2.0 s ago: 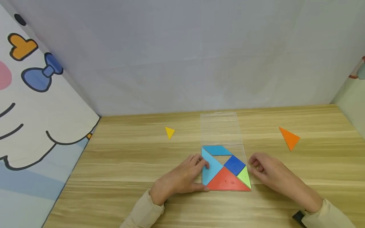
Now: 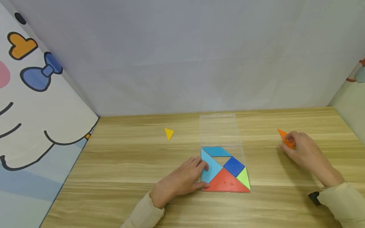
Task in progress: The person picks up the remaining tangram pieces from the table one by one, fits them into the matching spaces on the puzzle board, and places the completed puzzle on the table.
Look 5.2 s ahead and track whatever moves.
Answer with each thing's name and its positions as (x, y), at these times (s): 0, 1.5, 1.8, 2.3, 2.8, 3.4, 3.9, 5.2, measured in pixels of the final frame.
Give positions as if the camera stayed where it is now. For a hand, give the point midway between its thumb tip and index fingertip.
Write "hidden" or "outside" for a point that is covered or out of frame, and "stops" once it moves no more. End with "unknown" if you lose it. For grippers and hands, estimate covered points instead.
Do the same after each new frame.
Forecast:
orange triangle tangram piece: (288, 140) (288, 140) (288, 141) (288, 141) (289, 142) (290, 142) (291, 141) (276, 143)
right hand: (274, 141) (282, 139) (282, 140) (280, 140) (279, 141) (281, 141) (280, 139) (266, 141)

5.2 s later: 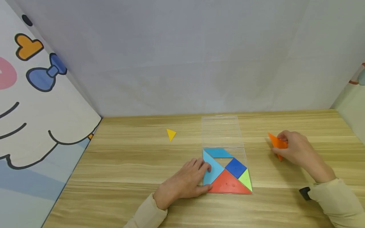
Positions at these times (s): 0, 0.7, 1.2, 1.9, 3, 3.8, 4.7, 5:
orange triangle tangram piece: (278, 144) (269, 147) (261, 148) (251, 151) (242, 152) (239, 154) stops
right hand: (267, 142) (259, 145) (252, 147) (242, 149) (233, 151) stops

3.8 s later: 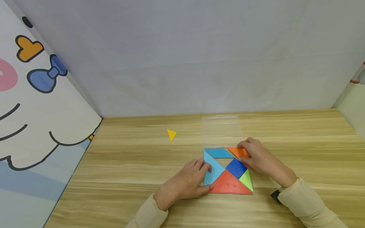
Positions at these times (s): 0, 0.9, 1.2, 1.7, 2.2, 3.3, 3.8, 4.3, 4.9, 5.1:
left hand: (207, 175) (207, 175) (207, 175) (207, 175) (207, 175) (207, 172) (200, 161) (193, 154) (187, 146) (185, 143)

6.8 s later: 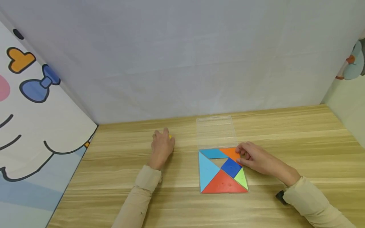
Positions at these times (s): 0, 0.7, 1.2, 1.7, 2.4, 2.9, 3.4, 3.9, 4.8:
small yellow triangle tangram piece: (169, 136) hidden hidden (169, 138) (172, 137) (178, 139) (186, 142) (194, 145) (206, 150)
left hand: (169, 133) (167, 134) (165, 136) (167, 137) (171, 140) (176, 142) (183, 143) (191, 145) (203, 149)

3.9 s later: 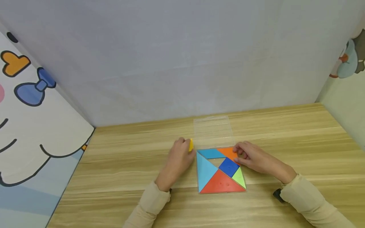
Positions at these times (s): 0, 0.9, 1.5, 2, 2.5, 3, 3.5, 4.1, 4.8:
small yellow triangle tangram piece: (191, 145) (203, 150) (210, 153) (217, 156) (220, 158) (223, 160) (222, 161) stops
left hand: (188, 146) (200, 150) (207, 153) (214, 155) (216, 158) (217, 159) stops

